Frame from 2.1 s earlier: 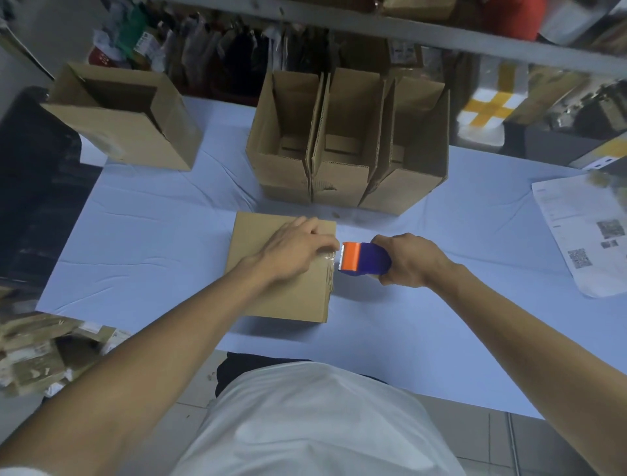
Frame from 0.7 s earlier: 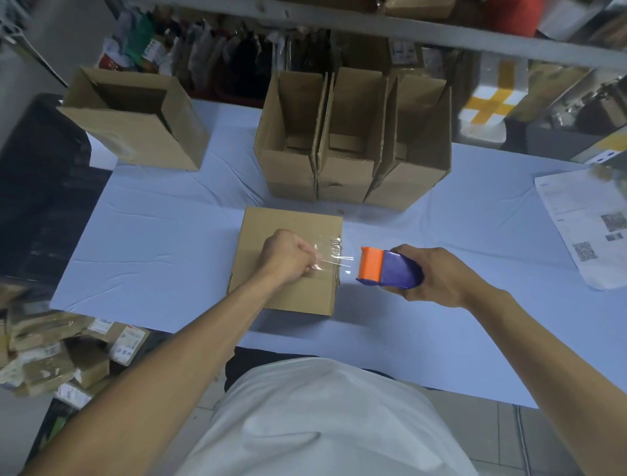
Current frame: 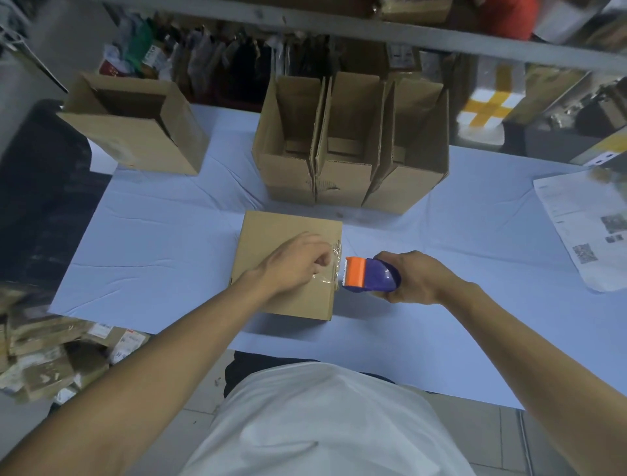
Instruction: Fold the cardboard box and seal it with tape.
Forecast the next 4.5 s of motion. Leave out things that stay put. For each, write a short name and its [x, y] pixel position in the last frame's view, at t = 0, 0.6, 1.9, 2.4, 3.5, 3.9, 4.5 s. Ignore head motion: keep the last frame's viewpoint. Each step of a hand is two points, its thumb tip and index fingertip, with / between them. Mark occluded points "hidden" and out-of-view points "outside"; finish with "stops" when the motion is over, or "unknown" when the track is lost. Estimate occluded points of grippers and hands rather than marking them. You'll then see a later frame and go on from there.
brown cardboard box: [287, 265] [286, 266] [284, 266] [261, 262] [322, 278] [316, 267] [313, 263]
orange and blue tape dispenser: [373, 274] [367, 280] [386, 275] [383, 297] stops
left hand: [312, 268]/[319, 266] [329, 275]/[333, 258] [346, 277]/[327, 258] [309, 292]/[298, 269] [324, 238]/[323, 237] [306, 229]/[305, 233] [298, 225]/[293, 231]
right hand: [378, 298]/[373, 266] [384, 285]/[380, 266] [386, 278]/[383, 257] [325, 274]/[308, 237] [335, 245]/[333, 239] [327, 232]/[326, 229] [327, 228]/[326, 226]

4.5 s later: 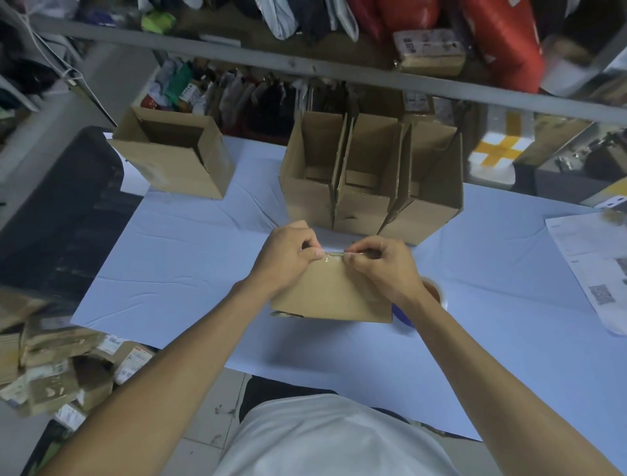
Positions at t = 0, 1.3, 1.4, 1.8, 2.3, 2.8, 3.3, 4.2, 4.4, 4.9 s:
brown cardboard box: [332, 288] [335, 281] [329, 285] [323, 304] [305, 312] [309, 307] [310, 321] [330, 340] stops
left hand: [319, 251]/[315, 256] [334, 305]/[332, 229] [333, 302]/[334, 227] [338, 268]/[330, 234] [283, 263]/[280, 254] [272, 283]/[293, 240] [326, 287]/[299, 254] [336, 288]/[325, 286] [329, 275]/[320, 284] [330, 279]/[332, 285]
right hand: [347, 254]/[346, 253] [339, 272]/[348, 231] [337, 305]/[341, 234] [346, 268]/[345, 248] [328, 332]/[343, 271] [351, 282]/[364, 299] [346, 292]/[344, 287] [341, 290]/[344, 292] [343, 282]/[344, 286] [346, 286]/[342, 287]

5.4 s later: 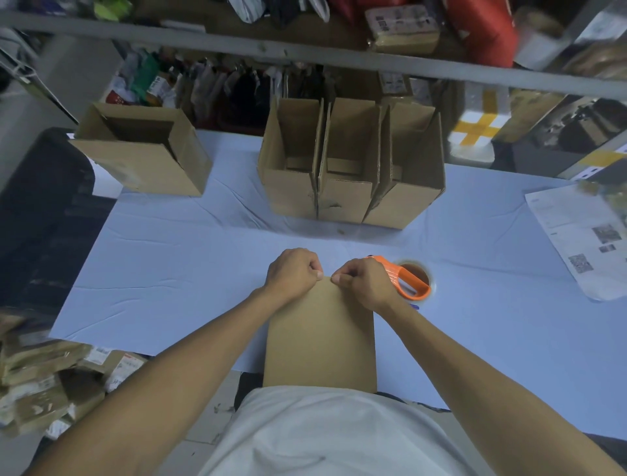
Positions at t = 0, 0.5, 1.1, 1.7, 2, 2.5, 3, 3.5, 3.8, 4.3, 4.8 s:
brown cardboard box: [321, 334] [310, 323] [283, 295] [276, 293] stops
orange and blue tape dispenser: [405, 280] [405, 280] [385, 286] [367, 284] [353, 278] [383, 274] [367, 276] [368, 277] [365, 275] [381, 285] [366, 287]
left hand: [316, 272]/[318, 277] [335, 291]/[309, 260] [326, 298]/[331, 261] [334, 257]/[340, 262] [320, 261]/[321, 262] [297, 270]/[296, 275] [305, 268]/[295, 263] [315, 269]/[331, 267] [327, 270]/[332, 275] [300, 287]/[303, 293] [297, 281]/[278, 279]
right hand: [336, 275]/[335, 280] [342, 272]/[337, 275] [388, 302]/[394, 277] [363, 296]/[370, 264] [355, 295]/[356, 257] [392, 296]/[387, 266] [385, 295]/[377, 270] [376, 298]/[377, 275] [366, 300]/[365, 262] [391, 307]/[381, 274] [380, 307]/[370, 280]

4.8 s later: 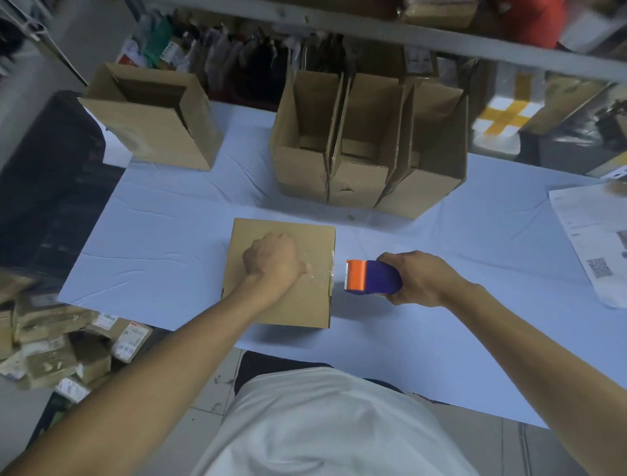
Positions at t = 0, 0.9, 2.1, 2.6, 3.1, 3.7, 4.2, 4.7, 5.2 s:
brown cardboard box: [280, 273] [281, 275] [281, 273] [282, 274] [282, 274] [273, 261] [244, 246] [242, 254] [228, 240]
orange and blue tape dispenser: [374, 277] [365, 277] [389, 281] [374, 285] [381, 288] [406, 273] stops
left hand: [303, 265]/[284, 261] [300, 272]/[339, 271] [295, 276]/[293, 278] [295, 275]/[275, 268] [333, 291]/[327, 276] [316, 298]/[321, 301] [271, 291]/[262, 285] [224, 244]/[226, 245] [202, 202]/[198, 206]
right hand: [385, 297]/[378, 269] [373, 296]/[372, 276] [398, 307]/[386, 271] [386, 307]/[377, 278] [378, 306]/[391, 286] [349, 275]/[345, 237] [292, 271]/[281, 242] [248, 243]/[256, 219] [225, 205]/[223, 209]

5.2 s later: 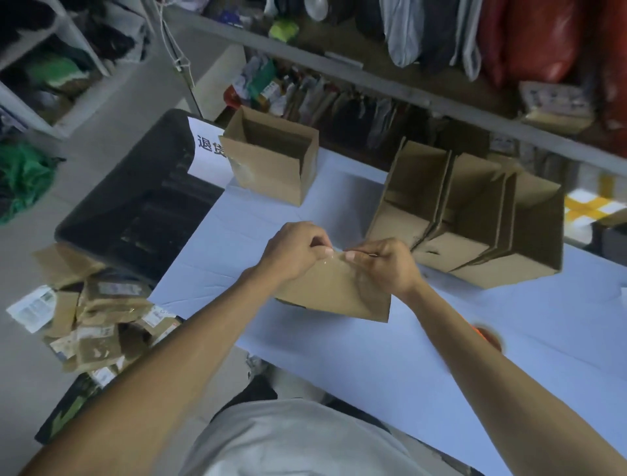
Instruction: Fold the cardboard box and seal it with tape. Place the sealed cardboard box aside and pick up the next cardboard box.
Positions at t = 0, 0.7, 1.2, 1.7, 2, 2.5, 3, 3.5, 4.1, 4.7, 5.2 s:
brown cardboard box: [335, 285] [278, 270] [265, 264] [253, 230] [251, 201] [244, 196] stops
orange and blue tape dispenser: [487, 338] [487, 338] [487, 338] [487, 338] [487, 338] [487, 338] [487, 338] [487, 338] [487, 338] [461, 333] [476, 323]
brown cardboard box with printed text: [409, 196] [409, 196] [409, 196] [409, 196] [409, 196] [409, 196] [407, 197] [377, 227] [364, 314] [375, 324] [399, 318]
left hand: [328, 249]/[325, 253] [269, 232]/[267, 234] [253, 223]/[249, 227] [208, 201]/[191, 182] [209, 201]/[203, 179] [341, 218]/[354, 184] [391, 218]/[390, 220] [382, 252]/[384, 221] [345, 290]/[341, 274] [393, 358]/[412, 315] [438, 299]/[438, 299]
right hand: [347, 255]/[343, 258] [286, 241]/[287, 243] [241, 272]/[260, 218] [256, 228]/[283, 194] [263, 225]/[286, 194] [364, 235]/[391, 220] [411, 256]/[419, 255] [407, 271]/[399, 250] [416, 347]/[401, 331] [459, 357]/[464, 331] [514, 337]/[500, 314]

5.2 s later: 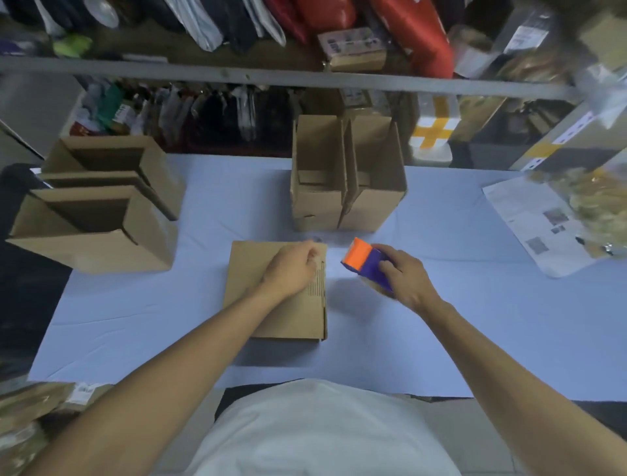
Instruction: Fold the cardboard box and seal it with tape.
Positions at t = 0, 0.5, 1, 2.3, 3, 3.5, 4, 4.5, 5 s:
orange and blue tape dispenser: [370, 265] [361, 268] [355, 270] [360, 277] [369, 288] [359, 263] [373, 272] [366, 285] [358, 299]
left hand: [311, 257]/[314, 257] [334, 259]/[338, 260] [305, 261]/[307, 266] [309, 266]/[327, 265] [314, 271]/[330, 276] [327, 259]/[330, 264] [293, 266]/[291, 271] [303, 275]/[278, 270] [306, 287]/[325, 281]
right hand: [381, 264]/[370, 249] [357, 289]/[361, 256] [362, 291]/[362, 261] [369, 294]/[366, 268] [373, 296]/[373, 280] [363, 287]/[357, 251] [379, 290]/[373, 265] [377, 299]/[372, 278] [355, 304]/[361, 287]

